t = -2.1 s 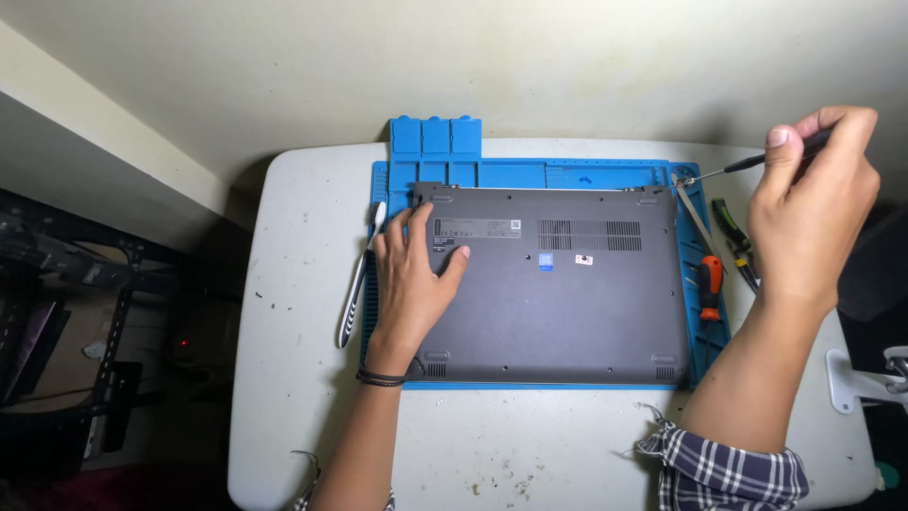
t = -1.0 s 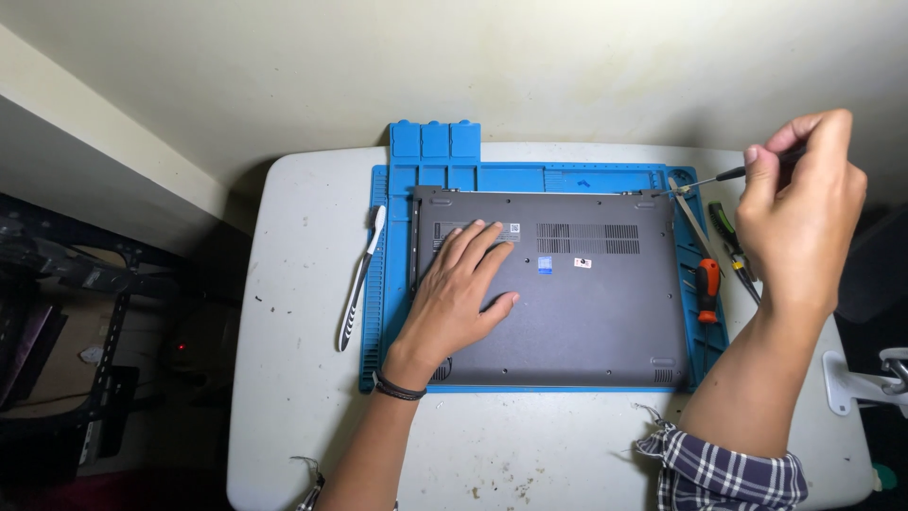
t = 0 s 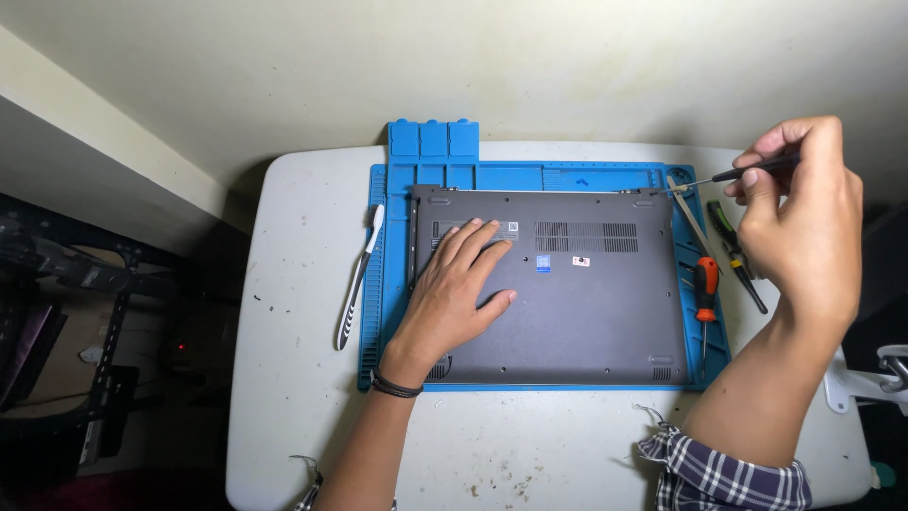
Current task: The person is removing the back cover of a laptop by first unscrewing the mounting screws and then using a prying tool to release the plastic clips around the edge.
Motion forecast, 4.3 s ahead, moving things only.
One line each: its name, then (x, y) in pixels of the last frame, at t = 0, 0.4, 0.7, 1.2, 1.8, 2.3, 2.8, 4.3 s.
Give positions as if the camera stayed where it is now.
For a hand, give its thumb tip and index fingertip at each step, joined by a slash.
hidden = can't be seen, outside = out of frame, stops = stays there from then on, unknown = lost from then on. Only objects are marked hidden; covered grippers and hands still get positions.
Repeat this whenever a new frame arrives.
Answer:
black precision screwdriver with blue cap: (729, 175) (728, 177) (733, 177) (734, 176) (737, 175) (643, 210) (605, 222) (664, 169)
left hand: (512, 291)/(509, 244) (511, 291)/(509, 243) (510, 291)/(509, 243) (511, 291)/(509, 243) (511, 292)/(509, 243) (512, 278)/(510, 241) (500, 257)/(498, 250) (509, 287)/(526, 283)
right hand: (773, 178)/(770, 154) (762, 171)/(776, 156) (769, 171)/(784, 160) (776, 177)/(784, 158) (783, 165)/(795, 157) (677, 183)/(706, 179) (634, 193)/(655, 191) (704, 145)/(696, 151)

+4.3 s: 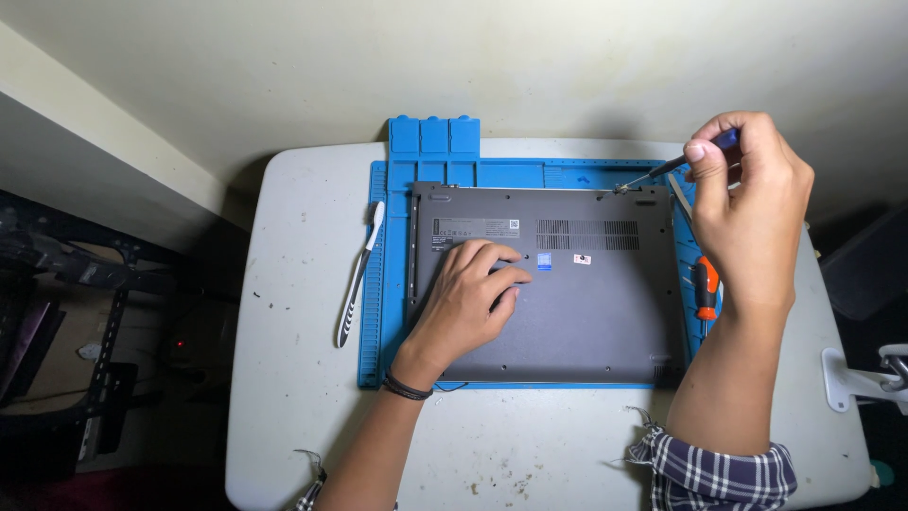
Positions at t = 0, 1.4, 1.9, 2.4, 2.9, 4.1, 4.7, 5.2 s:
black precision screwdriver with blue cap: (667, 168) (656, 161) (655, 158) (670, 158) (674, 168) (670, 183) stops
right hand: (708, 144)/(700, 149) (686, 140)/(684, 118) (677, 133)/(678, 109) (713, 131)/(707, 103) (710, 157)/(717, 136) (708, 181)/(703, 162) (701, 155)/(726, 161) (707, 183)/(712, 166)

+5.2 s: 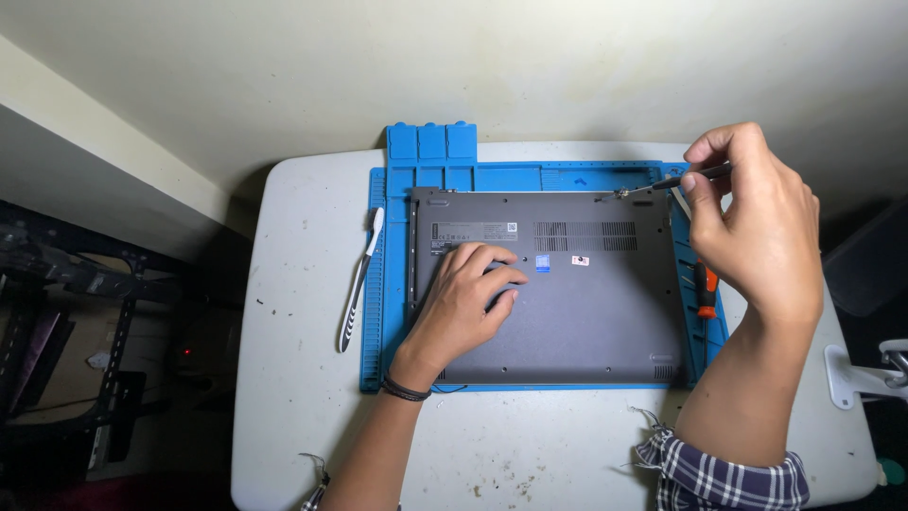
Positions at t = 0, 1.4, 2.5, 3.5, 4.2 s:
black precision screwdriver with blue cap: (667, 183) (596, 226) (572, 185) (550, 168) (546, 162)
left hand: (510, 290)/(523, 282) (499, 258)/(504, 239) (496, 262)/(505, 251) stops
right hand: (700, 181)/(704, 164) (620, 195)/(631, 201) (598, 168)/(610, 179) (552, 150)/(576, 132) (562, 140)/(560, 111)

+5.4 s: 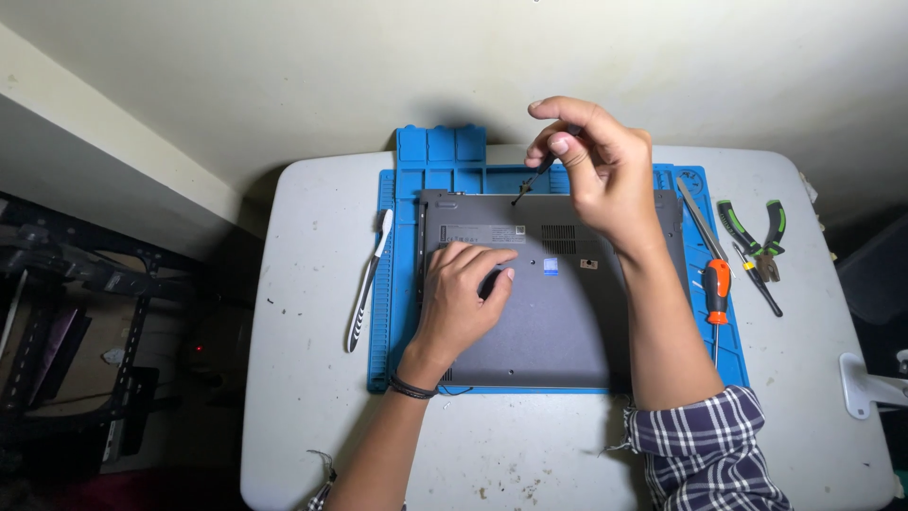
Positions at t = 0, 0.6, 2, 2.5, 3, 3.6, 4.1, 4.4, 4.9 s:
black precision screwdriver with blue cap: (545, 165) (562, 161) (569, 177) (574, 182) (567, 180) (571, 179) (566, 182) (561, 187) (571, 178)
right hand: (555, 131)/(536, 114) (585, 139)/(580, 114) (590, 158)/(580, 152) (594, 164)/(594, 157) (581, 161)/(588, 148) (583, 165)/(599, 163) (578, 166)/(588, 164) (569, 174)/(587, 163) (588, 169)/(589, 159)

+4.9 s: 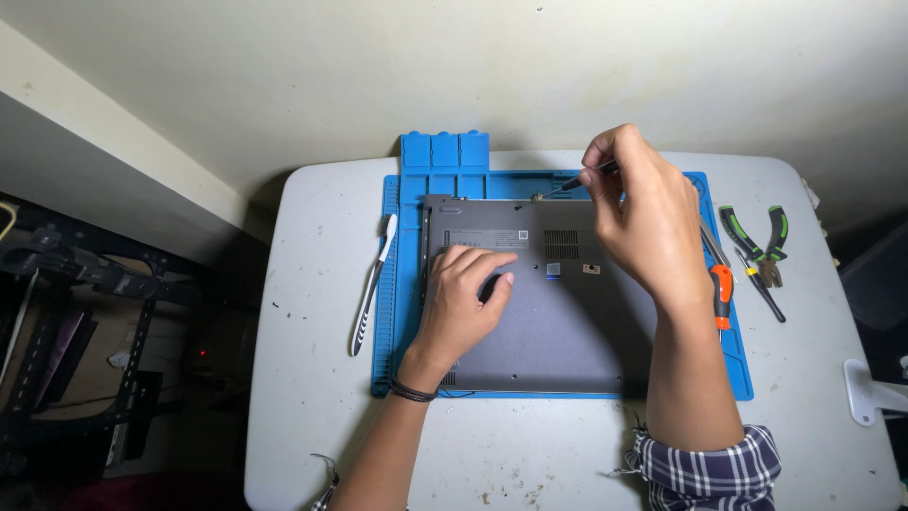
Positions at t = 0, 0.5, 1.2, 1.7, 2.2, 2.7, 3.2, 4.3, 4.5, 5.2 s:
black precision screwdriver with blue cap: (572, 183) (580, 181) (581, 182) (579, 212) (551, 226) (523, 190) (482, 188) (467, 171) (467, 171) (444, 179)
left hand: (508, 275)/(517, 260) (507, 274)/(517, 259) (507, 273)/(515, 258) (498, 261)/(498, 252) (502, 264)/(516, 238) (493, 266)/(483, 244) stops
right hand: (589, 175)/(590, 165) (606, 179)/(602, 170) (606, 181)/(604, 169) (607, 197)/(617, 192) (569, 213)/(576, 207) (546, 176)/(549, 173) (502, 182)/(495, 175) (472, 149)/(470, 141) (474, 148)/(472, 141) (483, 149)/(459, 176)

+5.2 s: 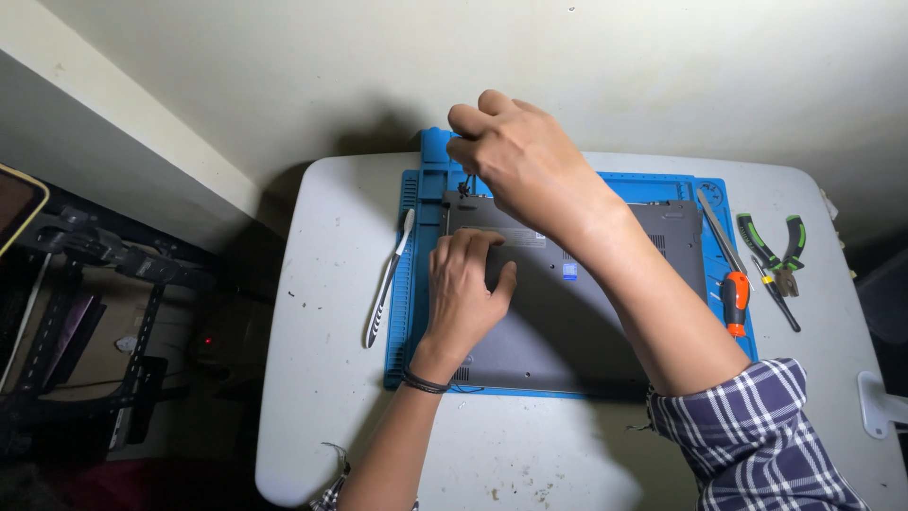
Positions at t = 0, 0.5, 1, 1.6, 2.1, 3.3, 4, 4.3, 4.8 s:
black precision screwdriver with blue cap: (470, 175) (469, 169) (480, 168) (476, 171) (460, 190) (470, 164) (495, 127) (477, 134) (496, 137)
left hand: (508, 267)/(500, 245) (508, 266)/(499, 244) (508, 266)/(500, 245) (506, 268)/(499, 249) (505, 267)/(497, 248) (478, 253)/(444, 222) (478, 155)/(495, 156) (472, 155)/(472, 166) (485, 155)/(477, 162)
right hand: (511, 147)/(485, 172) (479, 139)/(487, 163) (496, 133)/(505, 157) (504, 132)/(514, 162) (472, 149)/(481, 164) (503, 65)/(512, 129) (479, 129)/(484, 130) (467, 136)/(460, 148) (479, 141)/(477, 127)

